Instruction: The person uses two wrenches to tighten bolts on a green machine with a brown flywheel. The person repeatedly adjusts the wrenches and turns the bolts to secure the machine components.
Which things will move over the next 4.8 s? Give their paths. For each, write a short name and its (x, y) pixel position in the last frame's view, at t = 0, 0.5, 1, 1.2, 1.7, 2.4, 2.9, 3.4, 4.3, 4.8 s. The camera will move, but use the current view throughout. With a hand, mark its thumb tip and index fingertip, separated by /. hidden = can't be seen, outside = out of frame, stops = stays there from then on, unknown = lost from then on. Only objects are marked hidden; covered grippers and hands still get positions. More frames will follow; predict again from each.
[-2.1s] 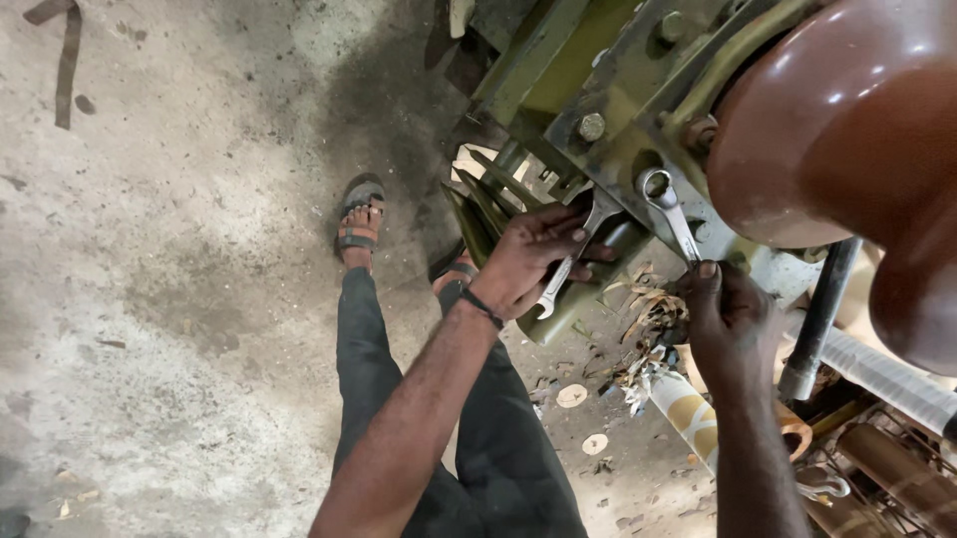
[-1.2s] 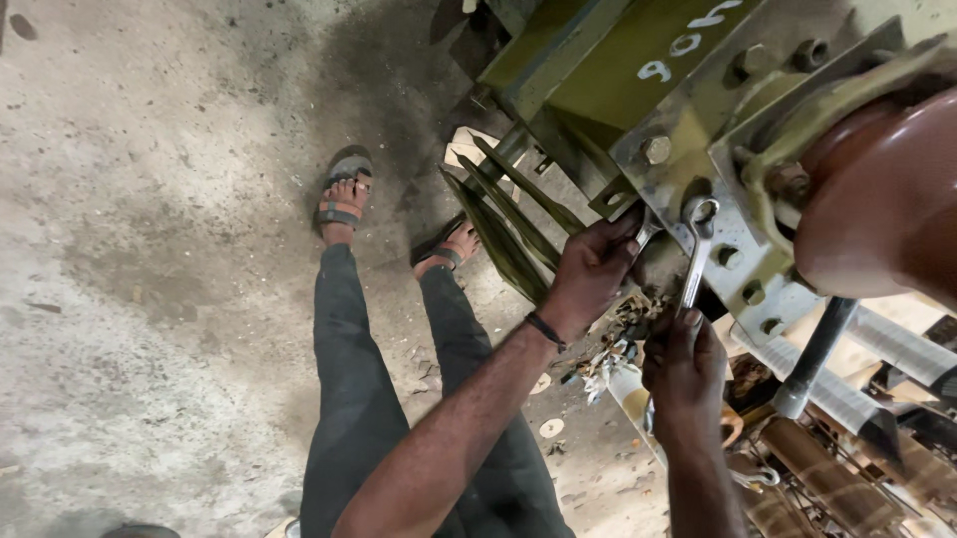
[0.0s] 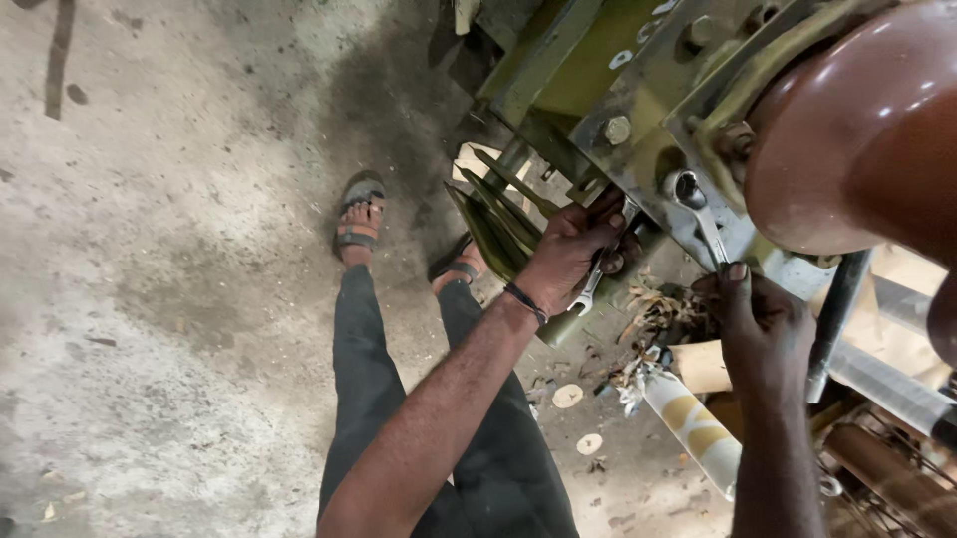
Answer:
long silver ring wrench: (724, 266) (664, 260) (628, 250) (635, 293) (541, 188) (731, 298) (631, 301) (658, 304) (584, 246) (723, 295)
small silver open-ended wrench: (600, 266) (594, 261) (591, 255) (595, 266) (617, 266) stops
left hand: (621, 222)/(630, 205) (616, 213)/(618, 196) (618, 195)/(626, 178) (613, 220)/(617, 198) (623, 216)/(625, 218) (629, 231)/(638, 219) (633, 228)/(643, 212) (639, 228)/(646, 225) (608, 225)/(615, 219) (635, 228)/(637, 230)
right hand: (735, 270)/(707, 282) (668, 269)/(646, 288) (628, 268)/(612, 267) (635, 325)/(616, 344) (544, 197)/(491, 192) (740, 303)/(729, 312) (638, 304)/(595, 294) (650, 331)/(633, 318) (593, 247)/(558, 232) (729, 310)/(698, 324)

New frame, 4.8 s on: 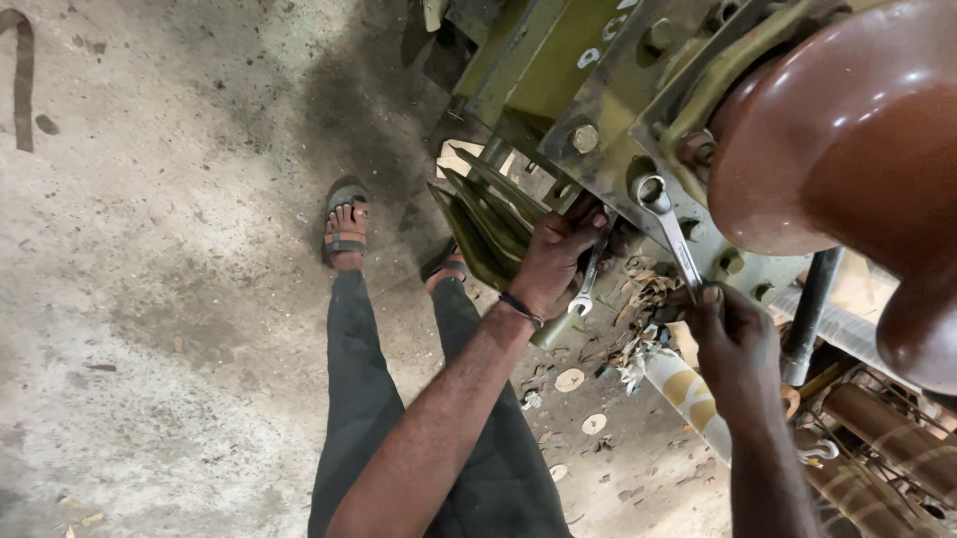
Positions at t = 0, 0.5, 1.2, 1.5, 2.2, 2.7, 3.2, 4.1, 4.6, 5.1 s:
long silver ring wrench: (694, 281) (552, 207) (697, 296) (702, 282) (525, 173) (689, 285) (517, 199) (659, 294) (553, 282) (686, 292)
left hand: (604, 223)/(606, 224) (592, 214)/(600, 212) (606, 225)/(614, 220) (605, 219)/(617, 225) (572, 208)/(585, 208) (601, 225)/(608, 223) (537, 219)/(550, 214) (600, 223)/(608, 216) (589, 226)/(594, 231) (597, 227)/(600, 229)
right hand: (700, 295)/(673, 311) (537, 233)/(524, 211) (707, 311)/(685, 312) (711, 291)/(695, 293) (568, 208)/(531, 193) (697, 303)/(677, 299) (544, 222)/(513, 211) (666, 298)/(635, 317) (569, 291)/(522, 285) (696, 308)/(665, 318)

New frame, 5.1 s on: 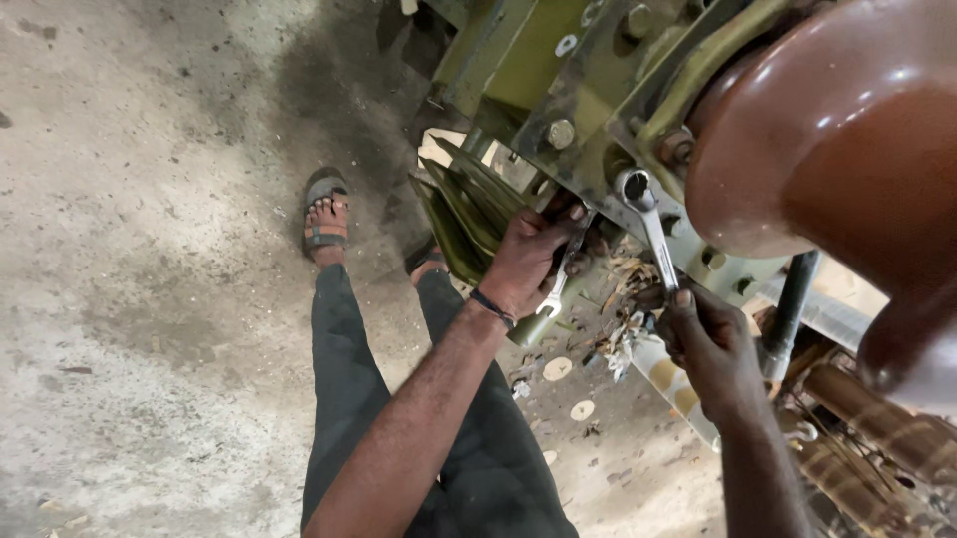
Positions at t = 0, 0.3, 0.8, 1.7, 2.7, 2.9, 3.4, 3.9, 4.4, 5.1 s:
long silver ring wrench: (670, 284) (665, 284) (500, 179) (675, 279) (563, 281) (637, 302) (669, 262) (649, 291) (634, 319) (577, 344)
small silver open-ended wrench: (565, 266) (565, 262) (567, 274) (564, 265) (574, 252) (576, 250) (571, 239) (565, 228) (564, 256) (542, 244)
left hand: (580, 219)/(583, 221) (577, 217)/(591, 220) (521, 209)/(542, 195) (582, 213)/(590, 223) (590, 199)/(600, 199) (591, 207)/(600, 209) (605, 176)/(593, 177) (587, 172)/(584, 181) (593, 187)/(581, 170) (556, 175)/(565, 169)
right hand: (679, 300)/(649, 310) (666, 296)/(641, 316) (524, 173)/(480, 171) (684, 294)/(663, 326) (571, 290)/(536, 322) (647, 319)/(617, 349) (681, 266)/(670, 299) (642, 293)/(649, 310) (645, 333)/(639, 330) (544, 373)/(599, 357)

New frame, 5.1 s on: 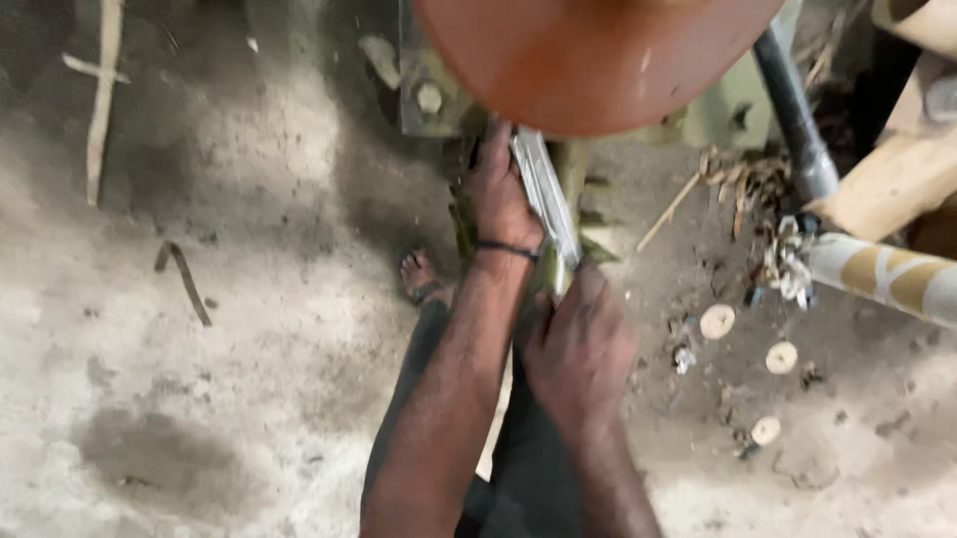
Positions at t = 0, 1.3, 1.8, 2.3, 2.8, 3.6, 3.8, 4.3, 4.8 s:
long silver ring wrench: (565, 251) (625, 221) (631, 193) (628, 220) (637, 181) (641, 181) (636, 174) (651, 168) (624, 210)
small silver open-ended wrench: (529, 187) (522, 217) (510, 196) (512, 220) (506, 198) (507, 207) (502, 210) (505, 174) (509, 190)
left hand: (500, 124)/(513, 114) (493, 162)/(496, 147) (474, 140)/(486, 130) (478, 163)/(482, 149) (475, 142)/(490, 126) (474, 150)/(476, 142) (481, 161)/(469, 151) (467, 95)/(483, 81) (467, 124)/(489, 122)
right hand: (548, 290)/(591, 254) (633, 226)/(644, 247) (638, 186)/(652, 217) (636, 217)/(648, 241) (645, 177)/(662, 196) (652, 170)/(672, 203) (651, 154)/(667, 183) (658, 183)/(689, 168) (631, 216)/(652, 215)

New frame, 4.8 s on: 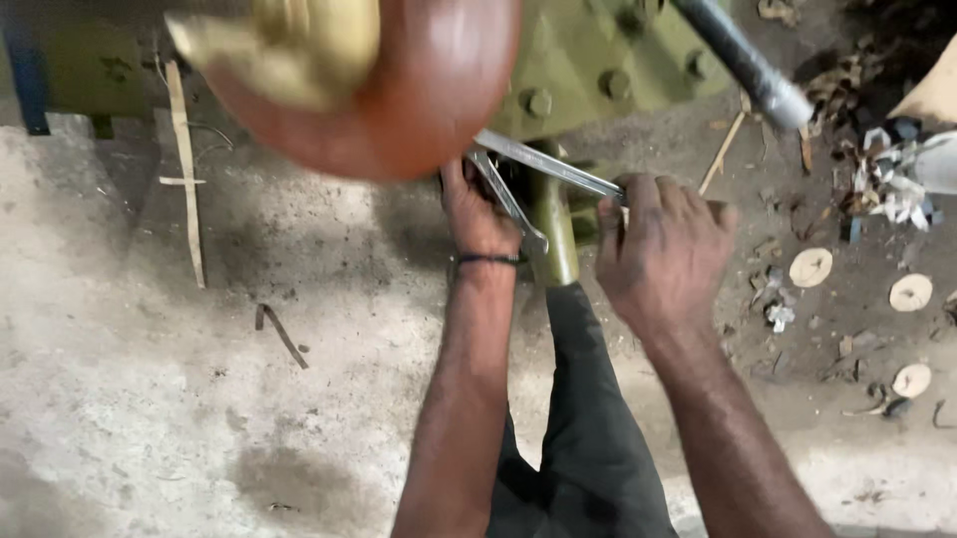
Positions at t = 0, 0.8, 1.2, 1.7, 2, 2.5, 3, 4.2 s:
long silver ring wrench: (598, 185) (607, 148) (601, 146) (591, 128) (587, 195) (602, 171) (577, 150) (574, 143)
small silver open-ended wrench: (502, 191) (497, 222) (496, 221) (493, 188) (493, 181) (503, 213) (504, 225) (520, 230)
dark T-handle socket wrench: (725, 40) (725, 40) (725, 40) (725, 40) (725, 40) (725, 40) (725, 40) outside
left hand: (446, 144)/(468, 135) (441, 201)/(452, 191) (434, 198)/(449, 188) (433, 135)/(456, 127) (435, 128)/(467, 111) (460, 172)/(464, 164) (459, 195)/(461, 189) (471, 161)/(474, 157)
right hand: (605, 190)/(628, 183) (615, 137)/(636, 137) (612, 139)/(639, 149) (627, 142)/(645, 118) (595, 218)/(625, 195) (619, 160)/(637, 176) (572, 133)/(605, 135) (681, 65)/(716, 8)

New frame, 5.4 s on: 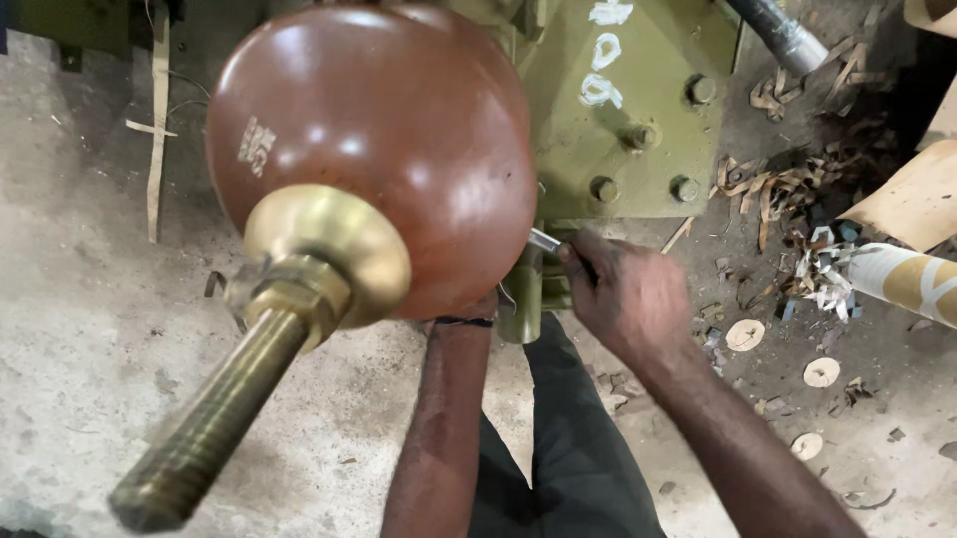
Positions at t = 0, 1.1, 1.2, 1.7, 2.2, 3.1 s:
long silver ring wrench: (561, 250) (590, 225) (590, 227) (578, 259) (568, 293) (594, 233)
small silver open-ended wrench: (501, 291) (481, 235) (483, 236) (489, 234) (485, 234) (479, 241)
left hand: (464, 210)/(470, 206) (446, 184)/(464, 181) (446, 179)/(466, 172) (448, 171)/(476, 173) (444, 178)/(471, 179) (432, 182)/(461, 188)
right hand: (565, 258)/(582, 256) (611, 218)/(636, 230) (617, 215)/(639, 230) (584, 267)/(615, 272) (559, 309)/(607, 289) (615, 221)/(632, 215)

